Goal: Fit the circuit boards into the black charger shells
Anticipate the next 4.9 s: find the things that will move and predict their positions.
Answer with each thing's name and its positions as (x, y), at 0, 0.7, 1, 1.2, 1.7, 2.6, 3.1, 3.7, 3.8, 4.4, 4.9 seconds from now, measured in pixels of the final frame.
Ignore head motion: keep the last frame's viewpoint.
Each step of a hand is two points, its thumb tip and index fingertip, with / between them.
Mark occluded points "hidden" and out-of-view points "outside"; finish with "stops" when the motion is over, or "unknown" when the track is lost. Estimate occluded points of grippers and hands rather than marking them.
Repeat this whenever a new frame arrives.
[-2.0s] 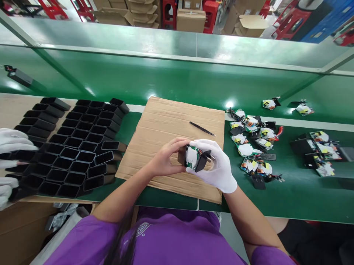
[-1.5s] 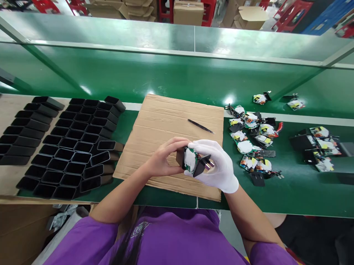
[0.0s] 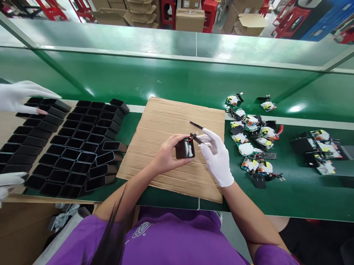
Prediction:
black charger shell: (183, 149) (188, 149) (186, 148) (186, 150) (188, 149) (185, 144) (175, 137) (152, 117) (145, 118) (145, 119) (155, 122)
white and yellow circuit board: (233, 100) (233, 100) (233, 100) (233, 100) (233, 100) (233, 100) (233, 100) (233, 100) (233, 100) (196, 90) (173, 84)
white and yellow circuit board: (268, 106) (268, 106) (268, 106) (268, 106) (268, 106) (268, 106) (268, 106) (197, 98) (194, 99) hidden hidden
left hand: (192, 159)/(191, 137) (188, 151)/(192, 135) (187, 144)/(190, 137) (188, 148)/(190, 136) (186, 148)/(192, 137) (184, 143)/(188, 132) (168, 132)/(175, 119) (154, 118)/(158, 116) (144, 114)/(153, 114) (131, 115)/(155, 114) (145, 116)/(162, 120)
right hand: (198, 144)/(200, 130) (183, 150)/(184, 137) (178, 152)/(180, 141) (178, 153)/(180, 135) (179, 154)/(182, 137) (177, 150)/(180, 130) (175, 151)/(177, 121) (188, 105)/(196, 90) (187, 101)/(195, 89) (142, 92)/(146, 90) (170, 88)/(173, 80)

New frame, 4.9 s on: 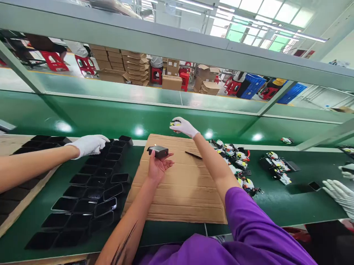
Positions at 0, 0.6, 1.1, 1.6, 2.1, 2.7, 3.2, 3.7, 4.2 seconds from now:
black charger shell: (161, 152) (179, 161) (189, 159) (194, 166) (193, 171) (197, 176) (196, 176) (194, 175) (195, 178)
white and yellow circuit board: (175, 125) (208, 149) (208, 152) (210, 150) stops
left hand: (154, 148)/(167, 151) (175, 153)/(186, 161) (172, 150)/(200, 161) (198, 168)/(197, 162) (195, 180)/(193, 164) (198, 185)/(196, 168) (199, 186)/(199, 167) (198, 184)/(198, 165) (198, 187)/(197, 169)
right hand: (170, 127)/(171, 122) (206, 153)/(203, 143) (205, 158)/(203, 145) (205, 164)/(205, 175) (197, 179)/(200, 159) (204, 174)/(200, 169) (204, 171)/(200, 168) (203, 171)/(198, 168) (201, 171)/(200, 171)

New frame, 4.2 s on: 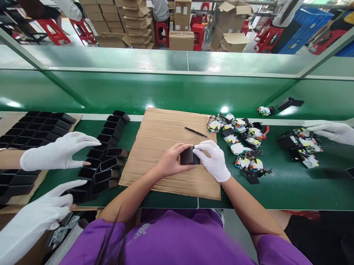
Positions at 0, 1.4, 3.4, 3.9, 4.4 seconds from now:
black charger shell: (189, 156) (157, 129) (137, 91) stops
left hand: (193, 165)/(193, 147) (172, 135)/(163, 128) (288, 144)/(291, 136) (270, 147)/(284, 145) (235, 146)/(231, 132)
right hand: (195, 149)/(195, 149) (189, 149)/(185, 145) unknown

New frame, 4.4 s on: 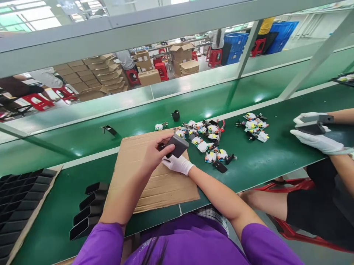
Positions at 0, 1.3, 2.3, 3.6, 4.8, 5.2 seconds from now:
black charger shell with board inside: (177, 146) (153, 143) (154, 145) (147, 161) (157, 165) (159, 166)
left hand: (177, 147)/(175, 137) (145, 132)/(154, 135) (153, 141)/(152, 137) (157, 162)/(150, 155) (161, 171)/(155, 157) (162, 171)/(157, 159)

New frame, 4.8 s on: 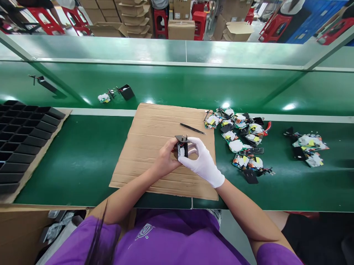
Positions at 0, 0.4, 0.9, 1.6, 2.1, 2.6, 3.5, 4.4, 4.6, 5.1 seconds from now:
black charger shell with board inside: (182, 149) (184, 152) (183, 151) (181, 152) (178, 151) (177, 149) (178, 158) (160, 144) (160, 146) (160, 94)
left hand: (183, 157)/(182, 140) (184, 157)/(185, 143) (189, 160)/(185, 142) (182, 156)/(183, 141) (182, 155)/(181, 140) (186, 154)/(180, 138) (186, 162)/(181, 139) (144, 126)/(175, 141) (142, 128)/(175, 143) (169, 103)/(161, 91)
right hand: (180, 156)/(184, 140) (183, 152)/(187, 143) (184, 147)/(186, 142) (184, 146)/(183, 142) (185, 145)/(192, 147) (191, 146)/(191, 148) (201, 138)/(205, 153) (198, 135)/(192, 152) (197, 135)/(192, 151) (186, 140)/(187, 152)

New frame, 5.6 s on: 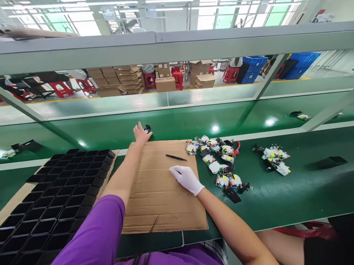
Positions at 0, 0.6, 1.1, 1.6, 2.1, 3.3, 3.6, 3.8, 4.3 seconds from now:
white and yellow circuit board: (197, 142) (184, 142) (166, 178) (170, 182) (172, 185) (167, 189) (162, 186) (162, 182) (183, 165)
black charger shell with board inside: (139, 137) (127, 141) stops
right hand: (170, 169)/(170, 175) (187, 154)/(188, 161) (176, 165)/(183, 169) (173, 169)/(181, 173) (171, 171)/(180, 179) (162, 179)/(175, 184) (160, 183)/(163, 170) (156, 194)/(155, 170) (178, 159)/(177, 154)

